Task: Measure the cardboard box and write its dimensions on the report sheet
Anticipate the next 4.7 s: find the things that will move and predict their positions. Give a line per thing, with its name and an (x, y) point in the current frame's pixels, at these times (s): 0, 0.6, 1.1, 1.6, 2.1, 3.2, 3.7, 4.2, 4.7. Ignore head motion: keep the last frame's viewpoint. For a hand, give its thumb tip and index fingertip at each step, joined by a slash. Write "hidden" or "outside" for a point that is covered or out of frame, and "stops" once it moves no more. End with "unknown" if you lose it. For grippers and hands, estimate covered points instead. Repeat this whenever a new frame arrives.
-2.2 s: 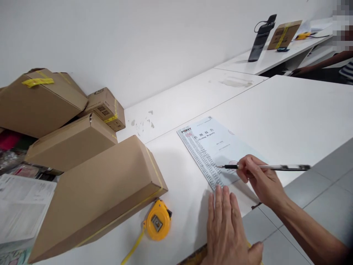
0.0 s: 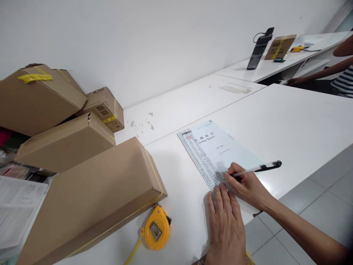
yellow tape measure: (156, 229) (156, 229) (156, 229) (156, 229) (156, 229) (156, 229) (156, 229) (162, 224) (172, 264)
black and clear pen: (252, 171) (250, 170) (250, 170) (252, 170) (250, 169) (253, 168) (253, 169) (222, 183) (208, 236)
left hand: (233, 216)/(230, 192) (236, 216)/(231, 192) (235, 218)/(231, 192) (234, 219)/(230, 193) (235, 219)/(230, 192) (234, 220)/(231, 192) (232, 220)/(231, 192) (175, 236)/(168, 224) outside/(166, 249)
right hand: (223, 173)/(233, 181) (223, 173)/(233, 181) (222, 173)/(233, 181) (223, 172)/(233, 180) (224, 173)/(234, 181) (224, 171)/(234, 179) (226, 170)/(234, 178) (230, 171)/(218, 158) (195, 232)/(188, 244)

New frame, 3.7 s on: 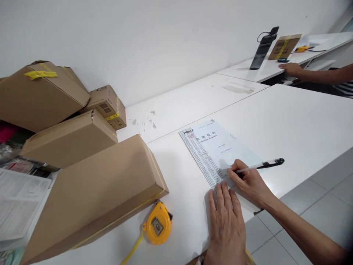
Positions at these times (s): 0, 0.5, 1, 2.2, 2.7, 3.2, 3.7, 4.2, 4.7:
yellow tape measure: (158, 225) (164, 220) (173, 255) (14, 225) (23, 220) (7, 240) (149, 244) (167, 219) outside
black and clear pen: (255, 167) (223, 180) (213, 210) stops
left hand: (233, 218)/(232, 190) (176, 231)/(169, 220) outside/(168, 243) (6, 213)/(27, 201) unknown
right hand: (227, 168)/(235, 177) (231, 170)/(220, 157) (197, 227)/(190, 239) (133, 162)/(143, 171) (135, 164)/(141, 171) (134, 154)/(148, 166) (101, 142)/(117, 147) (108, 150)/(118, 154) (133, 128)/(133, 135)

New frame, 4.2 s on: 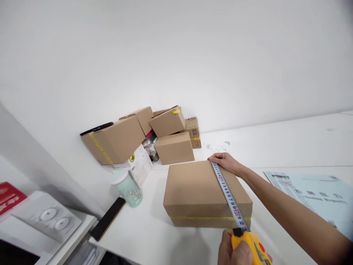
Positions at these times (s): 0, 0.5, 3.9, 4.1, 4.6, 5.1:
yellow tape measure: (250, 249) outside hidden hidden outside outside
cardboard box with yellow tape seam: (207, 193) (207, 193) (216, 214) (198, 207) stops
right hand: (208, 159)/(211, 164) (234, 150)/(226, 155) (271, 226)/(247, 210) (272, 250)/(242, 236) outside (342, 244)/outside

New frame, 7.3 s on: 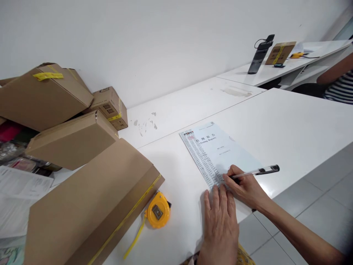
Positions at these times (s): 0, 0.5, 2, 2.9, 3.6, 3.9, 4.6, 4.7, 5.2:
black and clear pen: (250, 174) (248, 174) (248, 172) (249, 171) (250, 171) (251, 170) (250, 170) (251, 170) (238, 183)
left hand: (230, 215)/(228, 191) (230, 215)/(228, 191) (230, 214)/(228, 190) (231, 216)/(228, 191) (231, 216)/(228, 192) (231, 215)/(228, 191) (230, 215)/(229, 190) (230, 215)/(229, 191) (195, 216)/(196, 203)
right hand: (223, 175)/(231, 183) (222, 175)/(232, 183) (223, 174)/(233, 182) (225, 174)/(234, 181) (225, 173)/(234, 181) (226, 173)/(234, 180) (225, 173)/(234, 180) (225, 172)/(235, 180) (231, 170)/(221, 160)

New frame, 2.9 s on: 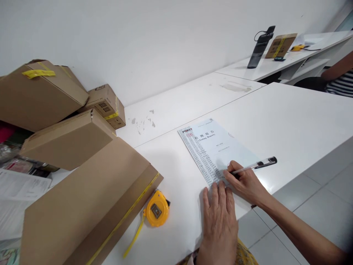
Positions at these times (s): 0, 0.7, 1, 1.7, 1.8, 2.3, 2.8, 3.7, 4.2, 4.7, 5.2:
yellow tape measure: (157, 210) (157, 210) (157, 210) (157, 210) (157, 210) (157, 210) (167, 220) outside outside outside outside
black and clear pen: (248, 168) (249, 167) (251, 167) (249, 167) (250, 167) (237, 179) (206, 184) stops
cardboard box with yellow tape seam: (89, 203) (89, 203) (89, 203) (89, 203) (89, 203) (89, 203) (89, 203) (89, 203) (89, 203) (93, 217) (81, 229)
left hand: (230, 213)/(227, 188) (230, 213)/(227, 189) (230, 212)/(227, 188) (229, 212)/(228, 187) (229, 212)/(228, 188) (193, 214)/(195, 201) (165, 222)/(153, 200) outside outside outside outside
right hand: (224, 171)/(233, 178) (224, 171)/(233, 178) (224, 170)/(233, 178) (224, 170)/(233, 177) (224, 170)/(233, 177) (230, 167)/(220, 157) (222, 179)/(217, 172) (104, 261)/(136, 250) (121, 144)/(139, 149) (114, 158)/(130, 166) (109, 163)/(128, 165)

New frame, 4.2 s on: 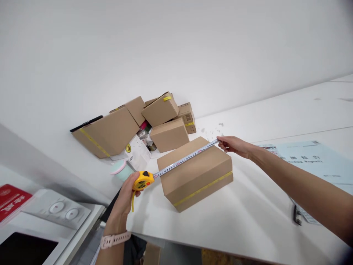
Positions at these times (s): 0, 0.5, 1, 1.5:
yellow tape measure: (143, 180) (144, 181) (143, 180) (194, 224)
left hand: (140, 171)/(144, 176) (141, 172)/(145, 178) (141, 171)/(146, 178) (191, 227)/(196, 202)
right hand: (214, 138)/(222, 145) (205, 146)/(210, 156) (202, 148)/(212, 154) (189, 136)/(199, 144)

